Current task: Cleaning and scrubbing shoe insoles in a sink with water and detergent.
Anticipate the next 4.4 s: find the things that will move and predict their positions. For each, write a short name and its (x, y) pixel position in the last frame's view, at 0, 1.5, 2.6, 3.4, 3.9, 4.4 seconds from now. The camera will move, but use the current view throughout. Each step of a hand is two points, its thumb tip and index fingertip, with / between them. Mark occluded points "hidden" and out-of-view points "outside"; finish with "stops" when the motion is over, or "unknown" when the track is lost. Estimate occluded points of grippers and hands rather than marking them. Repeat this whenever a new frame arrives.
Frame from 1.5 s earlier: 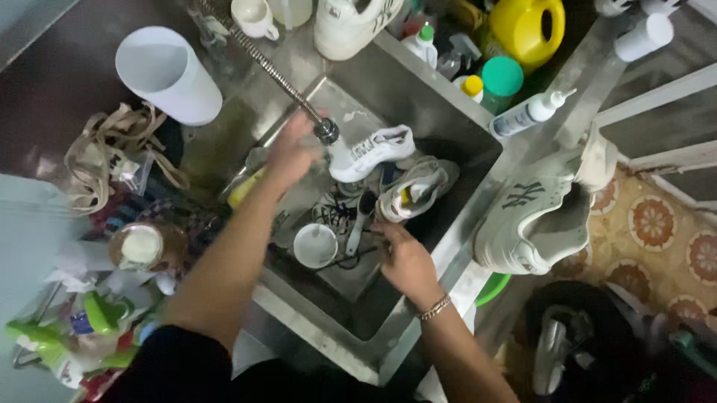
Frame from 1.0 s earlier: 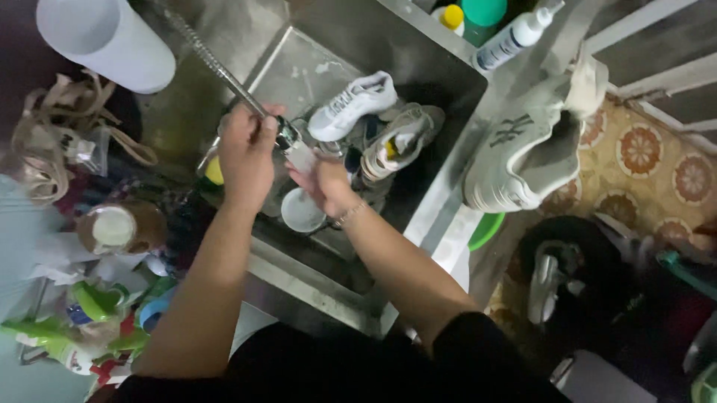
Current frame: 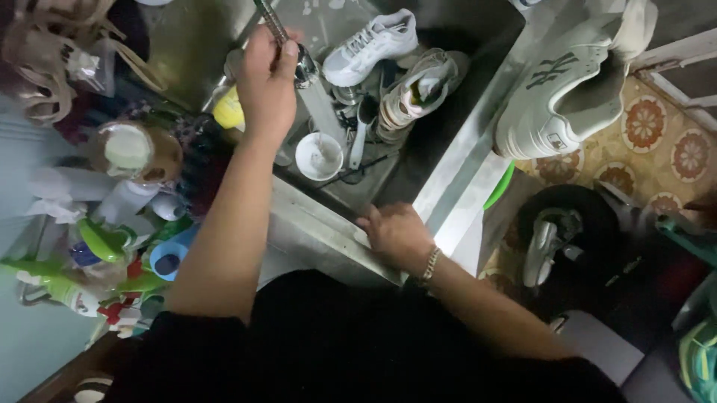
flexible metal faucet sprayer: (301, 69) (290, 75) (308, 58) (322, 33) (323, 28) (318, 23)
white scrub brush: (362, 130) (362, 130) (357, 111) (336, 101) outside outside
small white detergent cup: (319, 157) (335, 141) (296, 145) stops
left hand: (292, 46)/(294, 36) (278, 55)/(281, 48) (292, 40)/(298, 26) (306, 12)/outside (313, 19)/outside (312, 24)/(306, 2)
right hand: (356, 226)/(371, 219) (344, 147)/(352, 138) (331, 142)/(339, 143) (347, 129)/(345, 128) (354, 63)/(364, 66) (359, 40)/(372, 7)

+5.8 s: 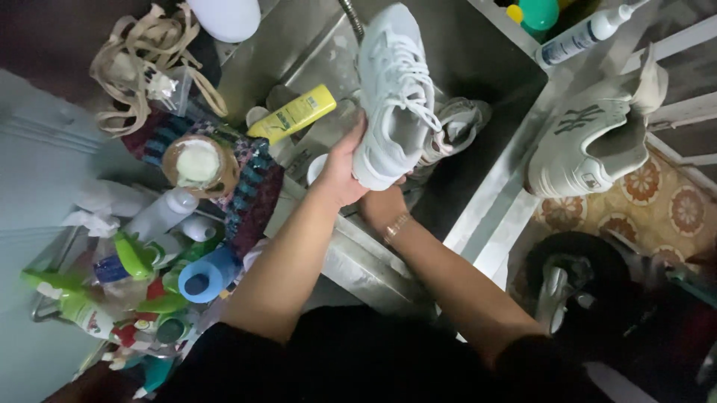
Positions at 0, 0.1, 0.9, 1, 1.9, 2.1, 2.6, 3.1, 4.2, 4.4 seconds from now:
small white laced sneaker: (395, 98) (390, 105) (403, 164) (402, 171) (401, 181) (404, 174) (404, 185) (393, 180) (369, 92) (368, 75)
white scrub brush: hidden hidden (458, 209) (454, 202) (450, 207) (411, 226) (432, 211) (450, 200) (378, 172) (378, 172)
left hand: (358, 115)/(400, 122) (355, 111)/(407, 128) (400, 168)/(421, 180) (409, 183)/(420, 191) (401, 182)/(418, 192) (400, 183)/(421, 186) (393, 185)/(416, 195) (375, 176)/(406, 190) (361, 104)/(349, 91) (356, 91)/(345, 77)
right hand: (357, 190)/(356, 177) (348, 181)/(347, 165) (467, 241)/(482, 209) (461, 236)/(471, 211) (452, 255)/(459, 228) (432, 267)/(437, 241) (452, 251)/(468, 223) (453, 239)/(464, 213) (384, 89)/(373, 95) (380, 75)/(369, 79)

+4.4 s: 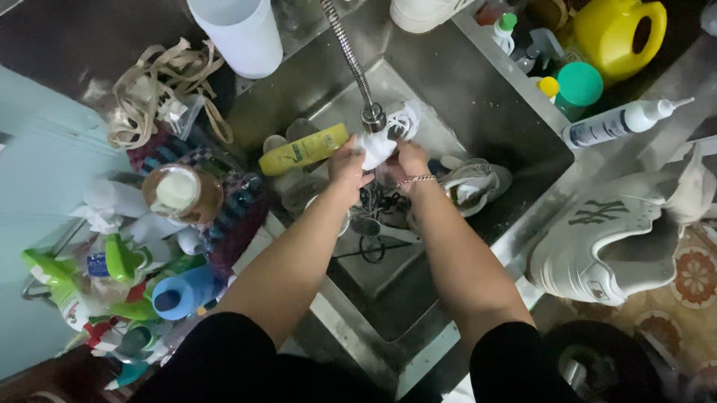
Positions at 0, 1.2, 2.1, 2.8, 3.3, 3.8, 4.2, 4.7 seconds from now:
small white laced sneaker: (387, 134) (383, 130) (391, 125) (409, 114) (419, 110) (430, 123) (411, 184) (407, 223)
left hand: (366, 151)/(360, 135) (365, 148)/(360, 142) (368, 152)/(379, 141) (364, 136)/(371, 130) (371, 135)/(380, 136) (375, 145)/(383, 147) (404, 140)/(425, 161) (384, 155)/(398, 164)
right hand: (397, 137)/(386, 138) (372, 163)/(388, 139) (378, 156)/(403, 123) (395, 127)/(404, 113) (402, 123)/(425, 112) (408, 140)/(448, 127) (401, 200)/(443, 172) (396, 310)/(474, 250)

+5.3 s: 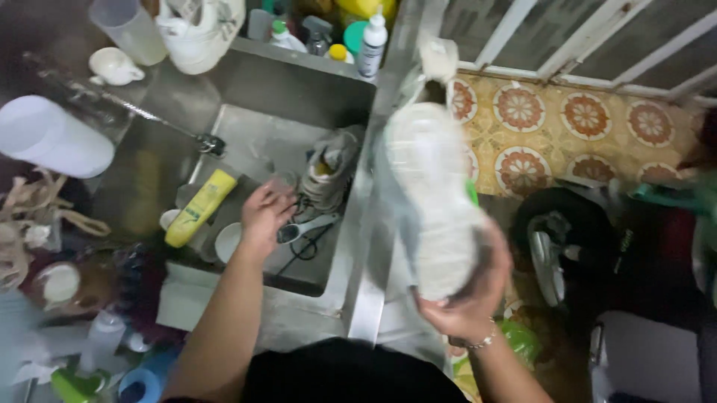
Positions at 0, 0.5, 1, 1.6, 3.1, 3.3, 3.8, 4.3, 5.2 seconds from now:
small white laced sneaker: (434, 201) (485, 239) (412, 214) hidden hidden hidden hidden hidden hidden
white scrub brush: (305, 227) (305, 227) (305, 227) (305, 227) (240, 235) (257, 236) (319, 239) (330, 294) (321, 302)
white shoe insole: hidden hidden hidden hidden (156, 197) (150, 235) (287, 289) (328, 266) (325, 271)
left hand: (282, 197)/(280, 181) (256, 216)/(260, 244) (226, 234)/(224, 225) (207, 213)/(199, 213) (170, 228)/(156, 203) (163, 279)/(133, 249) (293, 330)/(270, 292) (337, 322)/(314, 282) (330, 326)/(308, 286)
right hand: (413, 291)/(479, 230) (479, 254)/(495, 239) (405, 223)/(424, 209) (362, 233)/(363, 229) (254, 239)/(256, 230) (248, 247)/(247, 238) (344, 250)/(331, 226) (356, 303)/(339, 281) (350, 314)/(327, 290)

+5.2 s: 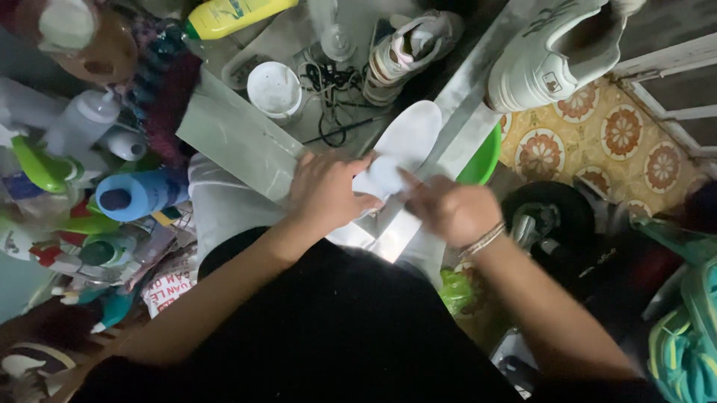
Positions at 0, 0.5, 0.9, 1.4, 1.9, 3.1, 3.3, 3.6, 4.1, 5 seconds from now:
white scrub brush: (389, 176) (409, 141) (413, 131) (388, 149) (405, 137) (402, 147) (390, 154) (390, 162) (403, 137) (421, 131)
white shoe insole: (401, 148) (395, 151) (397, 150) (402, 147) (397, 152) (401, 150) (404, 152) (405, 151) (397, 157) (320, 34)
left hand: (379, 204)/(372, 155) (376, 207)/(384, 171) (376, 205)/(386, 166) (376, 206)/(388, 169) (377, 206)/(387, 171) (379, 203)/(389, 168) (378, 206)/(389, 174) (378, 210)/(387, 178) (378, 207)/(389, 178) (317, 55)/(315, 33)
right hand: (407, 202)/(397, 168) (431, 172)/(424, 151) (424, 177)/(408, 152) (417, 171)/(405, 143) (430, 160)/(437, 144) (413, 176)/(406, 142) (427, 180)/(418, 142) (416, 183)/(406, 150) (437, 167)/(427, 132) (420, 154)/(436, 123)

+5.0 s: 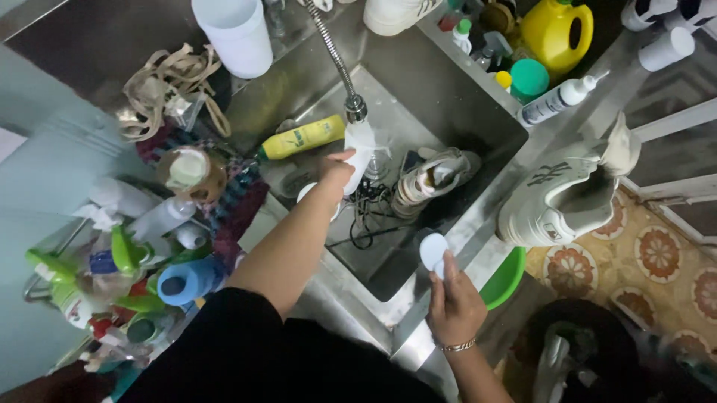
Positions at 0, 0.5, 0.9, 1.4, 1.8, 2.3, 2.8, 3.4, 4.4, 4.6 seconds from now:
white scrub brush: (435, 256) (435, 251) (433, 248) (434, 242) (437, 235) (445, 227) (446, 231) (486, 248) (565, 335) (558, 331)
white shoe insole: (357, 154) (356, 110) (363, 126) (364, 139) (362, 139) (364, 133) (351, 160) (424, 214) (495, 288) (495, 288)
left hand: (353, 170)/(354, 153) (358, 148)/(361, 120) (359, 136)/(360, 131) (360, 144)/(359, 141) (369, 145)/(366, 138) (350, 128)/(354, 131) (352, 142)/(359, 153) (433, 234)/(435, 223) (345, 255)/(341, 248) (340, 227)/(336, 219)
right hand: (434, 274)/(447, 251) (435, 270)/(447, 246) (433, 266)/(446, 241) (434, 260)/(449, 236) (437, 256)/(452, 232) (445, 249)/(460, 223) (442, 251)/(467, 226) (452, 264)/(468, 262) (535, 328)/(538, 341) (528, 326)/(536, 329)

